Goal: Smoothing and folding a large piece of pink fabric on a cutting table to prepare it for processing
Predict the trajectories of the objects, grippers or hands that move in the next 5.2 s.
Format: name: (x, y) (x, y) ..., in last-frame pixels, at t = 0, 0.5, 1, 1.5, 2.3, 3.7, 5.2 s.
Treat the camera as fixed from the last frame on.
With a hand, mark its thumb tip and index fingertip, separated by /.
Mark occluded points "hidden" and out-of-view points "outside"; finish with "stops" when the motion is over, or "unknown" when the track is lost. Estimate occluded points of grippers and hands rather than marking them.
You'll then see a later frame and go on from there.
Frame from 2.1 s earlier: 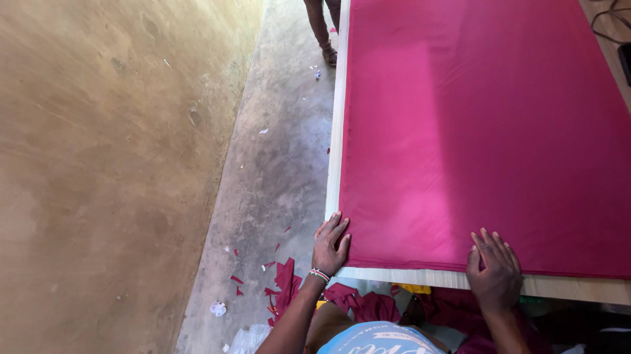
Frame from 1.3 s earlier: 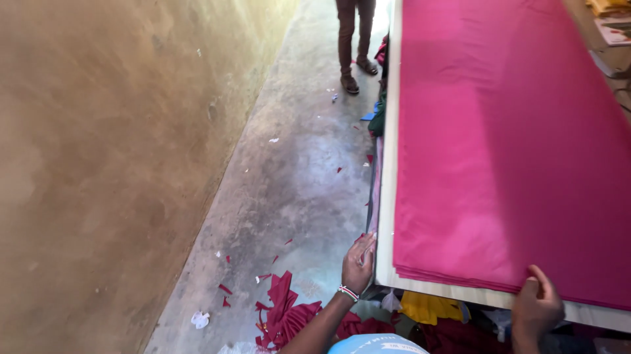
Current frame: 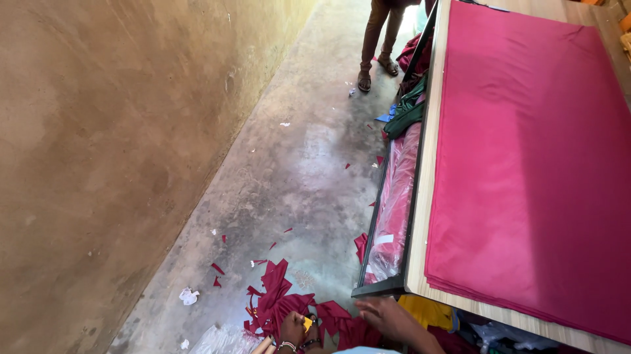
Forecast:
pink fabric sheet: hidden outside (366, 162) (339, 214) (366, 208) (355, 146) (382, 181)
left hand: (301, 316)/(303, 320) (293, 240)/(295, 251) (391, 155)/(388, 149) (346, 288)/(332, 274) (316, 171)/(321, 171) (351, 240)/(357, 237) (376, 208)/(373, 213)
right hand: (360, 313)/(354, 304) (368, 305)/(360, 296) (397, 141)/(387, 145) (352, 242)/(359, 235) (383, 253)/(379, 233) (304, 208)/(319, 188) (397, 282)/(392, 270)

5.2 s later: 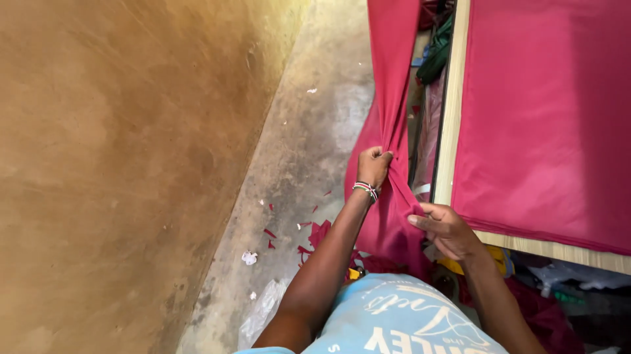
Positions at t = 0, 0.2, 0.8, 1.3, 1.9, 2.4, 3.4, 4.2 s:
pink fabric sheet: (391, 128) (402, 143) (426, 121) (423, 118) (418, 118) (416, 98) (399, 136) (419, 140)
left hand: (393, 158)/(391, 163) (404, 169)/(402, 172) (358, 162)/(362, 160) (400, 205)/(402, 195) (407, 218)/(409, 202) (399, 192)/(402, 191) (397, 200)/(402, 201) (380, 201)/(385, 212)
right hand: (410, 223)/(405, 213) (400, 221)/(403, 219) (482, 199)/(484, 202) (415, 213)/(420, 213) (425, 216)/(427, 212) (405, 214)/(405, 213) (406, 211)/(407, 208) (404, 216)/(393, 212)

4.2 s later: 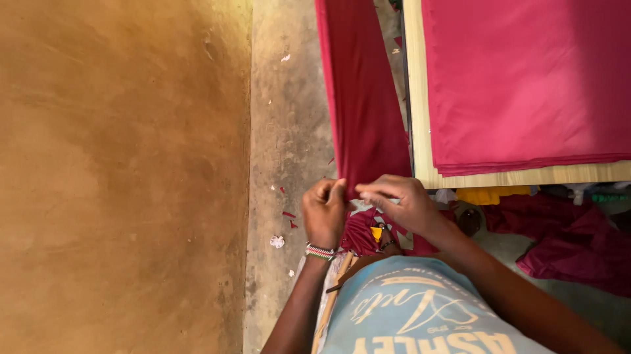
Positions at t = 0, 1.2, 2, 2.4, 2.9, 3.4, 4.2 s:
pink fabric sheet: (365, 103) (188, 80) outside outside outside (599, 6) (567, 54)
left hand: (343, 179)/(350, 189) outside (342, 152)/(346, 157) (388, 142)/(390, 148) (404, 138)/(404, 141) (407, 145)/(407, 148) (411, 155)/(413, 158)
right hand: (366, 191)/(356, 189) (398, 195)/(397, 186) outside outside outside outside outside

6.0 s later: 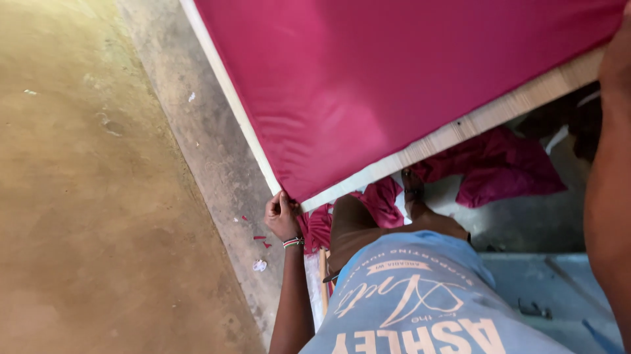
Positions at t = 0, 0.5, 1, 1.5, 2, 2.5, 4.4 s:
pink fabric sheet: (385, 74) (387, 6) (371, 6) outside outside outside outside
left hand: (283, 193)/(283, 193) (286, 188)/(288, 189) (282, 189)/(284, 189) (318, 131)/(287, 120) (325, 133)/(295, 118) (331, 131)/(300, 120) outside

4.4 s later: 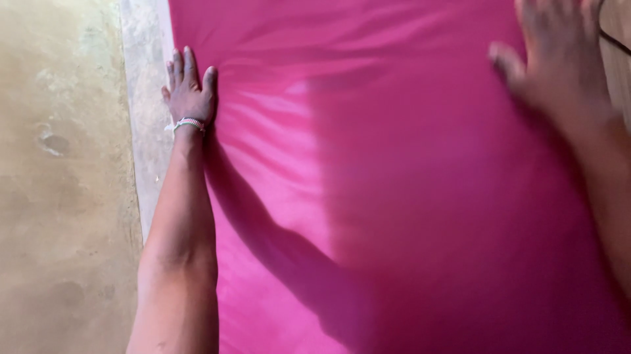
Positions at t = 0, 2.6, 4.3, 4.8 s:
pink fabric sheet: (385, 167) outside stops
left hand: (211, 68)/(186, 48) outside outside outside

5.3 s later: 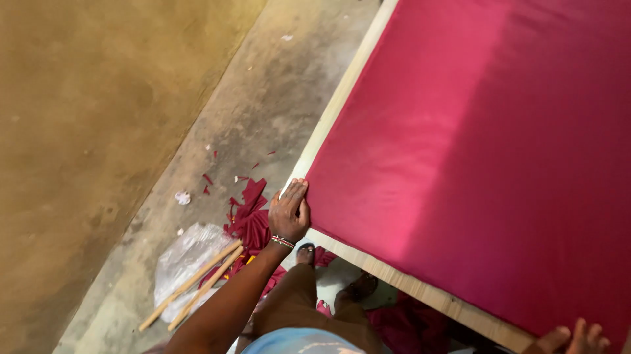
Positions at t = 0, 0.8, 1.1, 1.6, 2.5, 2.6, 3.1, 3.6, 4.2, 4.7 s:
pink fabric sheet: hidden hidden hidden hidden outside outside outside (306, 126) (242, 135) (254, 124)
left hand: (301, 200)/(307, 183) (300, 211)/(301, 189) (303, 205)/(306, 189) (296, 197)/(300, 181) (296, 201)/(299, 183) (295, 203)/(296, 181) (176, 62)/(226, 68) (243, 193)/(249, 188) (85, 191)/(102, 165) (57, 159)/(70, 150)
right hand: (567, 330)/(583, 323) (523, 321)/(548, 322) (495, 313)/(486, 321) (475, 300)/(497, 293) (375, 236)/(389, 223) (332, 224)/(346, 210) (320, 149)/(350, 123) (267, 174)/(284, 168) (275, 247)/(279, 238) (335, 287)/(343, 267)

